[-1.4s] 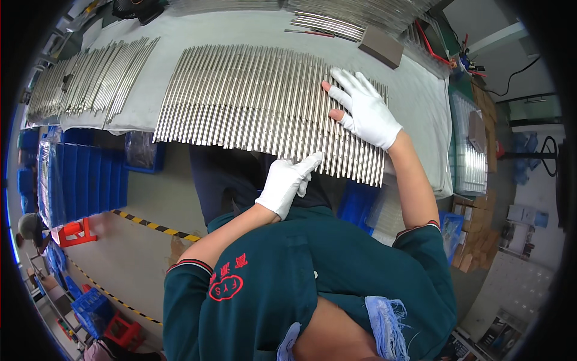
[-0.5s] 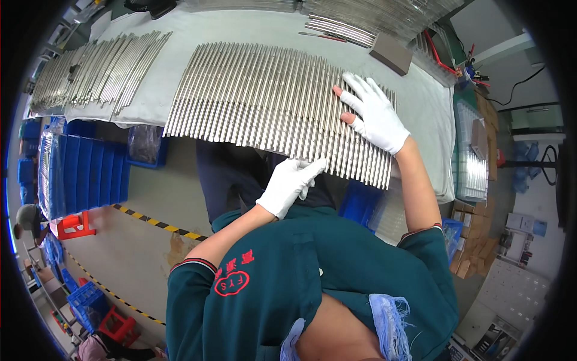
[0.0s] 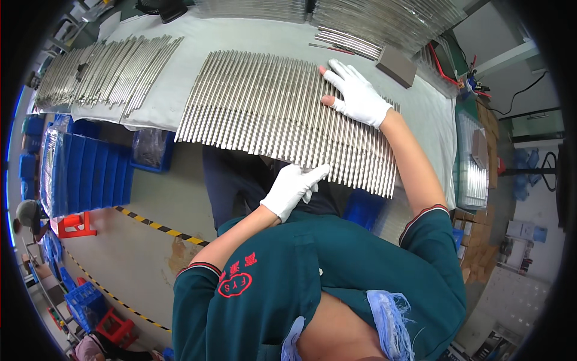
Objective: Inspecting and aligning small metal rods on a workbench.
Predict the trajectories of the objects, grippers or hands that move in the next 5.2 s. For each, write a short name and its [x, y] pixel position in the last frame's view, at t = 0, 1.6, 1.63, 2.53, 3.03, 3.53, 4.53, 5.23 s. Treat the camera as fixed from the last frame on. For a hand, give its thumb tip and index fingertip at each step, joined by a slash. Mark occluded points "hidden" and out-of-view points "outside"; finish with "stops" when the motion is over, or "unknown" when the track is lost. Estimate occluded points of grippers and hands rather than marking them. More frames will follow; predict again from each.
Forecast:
left hand: [328, 166]/[320, 182] [311, 164]/[301, 182] [310, 164]/[300, 182] [302, 163]/[295, 176] [296, 165]/[289, 179] [292, 163]/[285, 175] [280, 157]/[275, 173] [273, 150]/[267, 163]
right hand: [321, 100]/[321, 68] [323, 100]/[318, 73] [323, 100]/[318, 73] [326, 81]/[316, 60] [321, 32]/[290, 42] [284, 117]/[274, 81] unknown

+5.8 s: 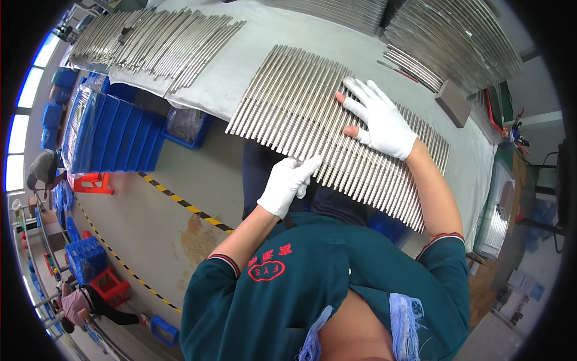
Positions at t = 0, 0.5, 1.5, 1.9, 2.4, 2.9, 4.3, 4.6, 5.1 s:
left hand: [318, 158]/[310, 173] [312, 154]/[307, 170] [306, 154]/[301, 171] [307, 152]/[301, 166] [301, 151]/[295, 166] [294, 146]/[289, 165] [292, 142]/[288, 153] [290, 139]/[285, 152] [284, 134]/[278, 150]

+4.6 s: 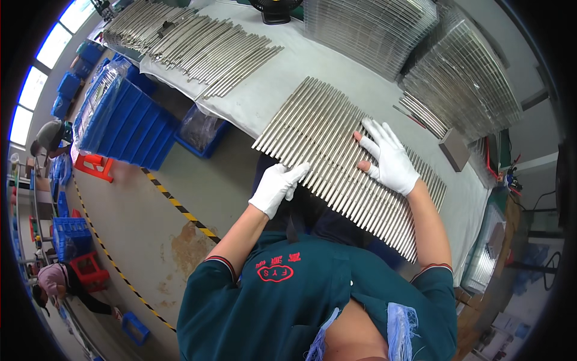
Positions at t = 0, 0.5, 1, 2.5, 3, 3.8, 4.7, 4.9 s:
gray-brown sanding sponge block: [454, 149] [454, 149] [454, 149] [454, 149] [449, 142] [352, 152] [264, 87] [278, 101]
thin shiny metal rod: hidden hidden [313, 127] [328, 150] [302, 167] [246, 115] [269, 122] [266, 126]
left hand: [307, 165]/[299, 176] [303, 159]/[294, 173] [300, 160]/[291, 174] [313, 182]/[318, 185] [291, 193]/[294, 204] [234, 141]/[244, 151] [257, 136]/[263, 140] [255, 133]/[262, 138]

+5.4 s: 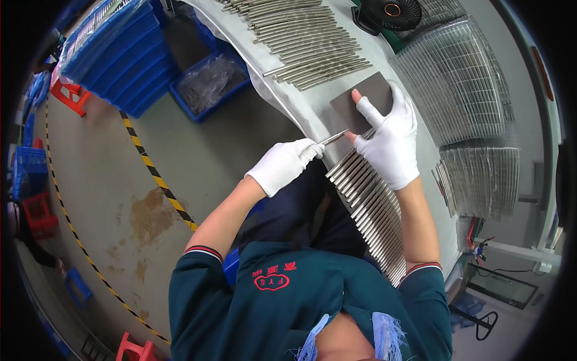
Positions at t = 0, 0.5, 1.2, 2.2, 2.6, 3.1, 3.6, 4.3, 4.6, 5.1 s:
gray-brown sanding sponge block: [363, 105] [357, 107] [376, 138] [360, 120] [360, 119] [362, 125] [372, 142] [374, 125] [417, 173] [445, 252]
thin shiny metal rod: [335, 137] [330, 136] [337, 134] [333, 144] [334, 148] [335, 149] [333, 148] [337, 150] [340, 147] [310, 110]
left hand: [317, 150]/[317, 153] [319, 153]/[310, 149] [317, 152]/[317, 152] [322, 156]/[311, 157] [323, 163]/[313, 159] [323, 160]/[313, 160] [320, 155]/[312, 161] [322, 164]/[314, 161] [319, 162]/[309, 161] [297, 138]/[296, 150]
right hand: [359, 140]/[359, 98] [352, 143]/[351, 100] [366, 167]/[370, 125] [352, 151]/[355, 111] [355, 153]/[357, 113] [354, 157]/[358, 117] [361, 171]/[366, 131] [362, 157]/[366, 119] [402, 196]/[419, 164] [436, 250]/[455, 243]

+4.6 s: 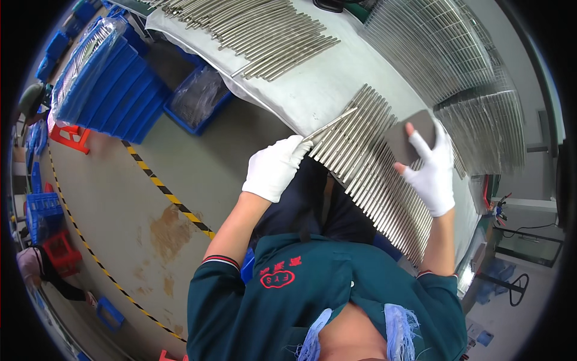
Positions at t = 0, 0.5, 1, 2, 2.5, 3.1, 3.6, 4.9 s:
gray-brown sanding sponge block: [411, 137] [464, 219] stops
thin shiny metal rod: [327, 126] [287, 96] [352, 147] [359, 146] [362, 141] [356, 147] [356, 147] hidden
left hand: [308, 145]/[300, 146] [278, 125]/[282, 137] [370, 140]/[380, 136] [330, 188]/[323, 204] [336, 177]/[327, 195] [342, 173]/[330, 184] [340, 170]/[330, 181] [331, 153]/[327, 163]
right hand: [402, 165]/[411, 127] [454, 218]/[474, 209] [442, 208]/[458, 188] [373, 132]/[377, 97] [380, 119]/[377, 94] [350, 131]/[349, 97] unknown

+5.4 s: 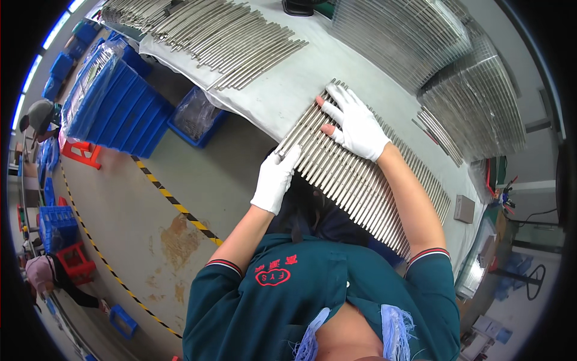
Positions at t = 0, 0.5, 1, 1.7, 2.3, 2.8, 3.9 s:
left hand: [297, 147]/[300, 150] [294, 143]/[290, 154] [293, 142]/[293, 155] [283, 139]/[286, 154] [286, 142]/[288, 160] [285, 146]/[281, 167] [300, 211]/[286, 209]

